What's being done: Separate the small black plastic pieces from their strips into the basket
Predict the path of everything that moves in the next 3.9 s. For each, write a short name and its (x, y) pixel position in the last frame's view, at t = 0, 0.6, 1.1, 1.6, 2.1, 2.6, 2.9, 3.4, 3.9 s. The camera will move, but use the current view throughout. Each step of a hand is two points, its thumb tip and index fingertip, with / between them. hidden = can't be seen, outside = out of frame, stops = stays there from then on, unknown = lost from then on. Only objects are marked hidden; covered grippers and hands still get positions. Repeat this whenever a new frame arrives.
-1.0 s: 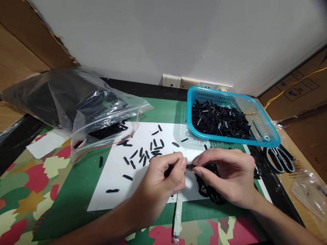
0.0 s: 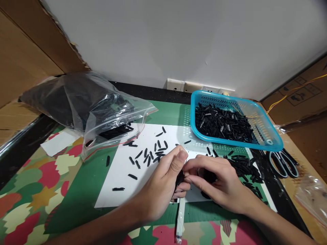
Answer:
small black plastic piece: hidden hidden (194, 166) (193, 167) (199, 159) hidden hidden hidden hidden
left hand: (188, 148)/(185, 168) (187, 149)/(188, 170) (190, 159)/(185, 181) (188, 159)/(184, 180) (186, 154)/(187, 178) (175, 145)/(183, 156) (176, 149)/(187, 158) (181, 147)/(187, 162) (190, 158)/(183, 179)
right hand: (188, 181)/(184, 177) (191, 171)/(192, 177) (199, 167)/(199, 169) (199, 167)/(199, 168) (206, 159)/(207, 163) (197, 175)/(196, 179) (179, 194)/(178, 192) (185, 191)/(185, 192) (196, 168)/(197, 165)

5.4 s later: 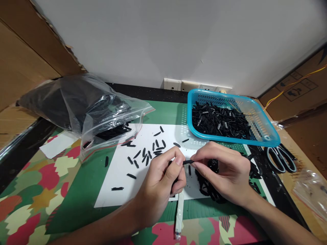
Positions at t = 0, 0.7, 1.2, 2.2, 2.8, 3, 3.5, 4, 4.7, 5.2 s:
handful of small black plastic pieces: (174, 182) (173, 179) (178, 184) (171, 175) (169, 174) (169, 175) (168, 176) (174, 177) (177, 183) (178, 187)
small black plastic piece: (188, 162) (200, 153) hidden hidden hidden hidden hidden hidden hidden hidden
small black plastic piece: hidden hidden hidden hidden hidden hidden hidden hidden (188, 175) (196, 164)
left hand: (184, 155)/(180, 175) (177, 152)/(182, 163) (171, 157)/(187, 142) (188, 159)/(190, 167) (186, 158)/(190, 168) (187, 158)/(190, 167) (184, 158)/(184, 176) (178, 147)/(190, 164) (188, 152)/(194, 152) (193, 161)/(187, 180)
right hand: (194, 164)/(192, 164) (202, 159)/(200, 158) (190, 170)/(182, 165) (196, 157)/(196, 158) (196, 158)/(194, 155) (197, 160)/(194, 156) (196, 160)/(194, 158) (219, 139)/(217, 140) (192, 176)/(192, 177) (196, 165)/(200, 166)

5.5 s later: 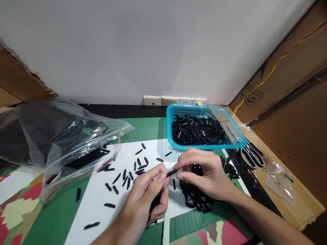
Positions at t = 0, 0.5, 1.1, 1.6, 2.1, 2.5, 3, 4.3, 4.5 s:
handful of small black plastic pieces: (156, 201) (151, 195) (155, 206) (158, 205) (156, 204) (156, 202) (159, 202) (157, 201) (157, 202)
small black plastic piece: (172, 173) (173, 177) (173, 178) (173, 176) (170, 179) (183, 161) hidden hidden hidden
left hand: (166, 172)/(163, 194) (168, 177)/(164, 198) (167, 176)/(162, 201) (169, 176)/(164, 199) (167, 173)/(158, 200) (164, 169)/(167, 194) (159, 167)/(170, 165) (166, 172)/(164, 196) (166, 172)/(163, 199)
right hand: (176, 178)/(174, 172) (176, 178)/(175, 178) (177, 178)/(176, 178) (177, 178)/(177, 180) (177, 179)/(175, 182) (189, 158)/(187, 163) (161, 198)/(162, 200) (174, 175)/(173, 177) (173, 175)/(173, 177)

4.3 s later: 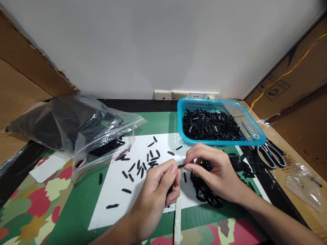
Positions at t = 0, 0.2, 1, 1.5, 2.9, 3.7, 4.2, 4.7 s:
handful of small black plastic pieces: (170, 190) (169, 190) (168, 192) (172, 197) (169, 191) (168, 191) (162, 184) (162, 186)
left hand: (177, 164)/(176, 186) (178, 164)/(175, 188) (167, 157)/(181, 166) (172, 161)/(182, 159) (180, 165)/(179, 183) (180, 165)/(179, 179) (180, 166)/(179, 178) (181, 170)/(179, 180)
right hand: (185, 166)/(185, 169) (185, 167)/(184, 169) (212, 134)/(210, 134) (174, 196)/(171, 195) (187, 170)/(184, 172) (188, 167)/(182, 166) (187, 169)/(182, 169) (187, 170)/(183, 171)

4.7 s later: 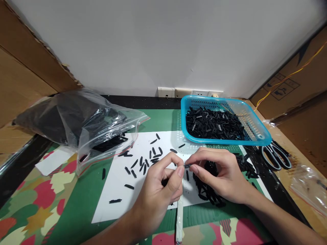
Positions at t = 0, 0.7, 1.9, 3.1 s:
handful of small black plastic pieces: (165, 182) (174, 196) (172, 189) (170, 191)
left hand: (184, 167)/(181, 177) (168, 159)/(187, 159) (181, 162)/(178, 181) (168, 153)/(184, 166)
right hand: (191, 168)/(186, 169) (180, 194)/(175, 193) (192, 164)/(188, 163) (211, 141)/(210, 140)

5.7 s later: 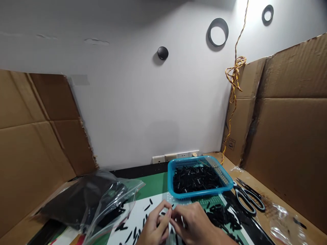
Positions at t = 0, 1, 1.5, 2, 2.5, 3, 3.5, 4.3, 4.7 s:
handful of small black plastic pieces: hidden hidden hidden hidden (172, 228) (170, 231) (171, 232) (170, 231) (171, 235)
left hand: (175, 206)/(175, 215) (182, 218)/(183, 221) (177, 219)/(182, 220) (177, 218)/(182, 217) (179, 221)/(184, 218) (178, 223)/(182, 214) (180, 222)/(184, 217) (179, 218)/(182, 219) (180, 223)/(184, 220)
right hand: (172, 220)/(176, 224) (183, 210)/(186, 224) (183, 209)/(186, 227) (183, 210)/(184, 221) (186, 209)/(187, 215) (187, 212)/(185, 212) (187, 213)/(185, 213) (186, 215)/(183, 215) (186, 217)/(184, 214)

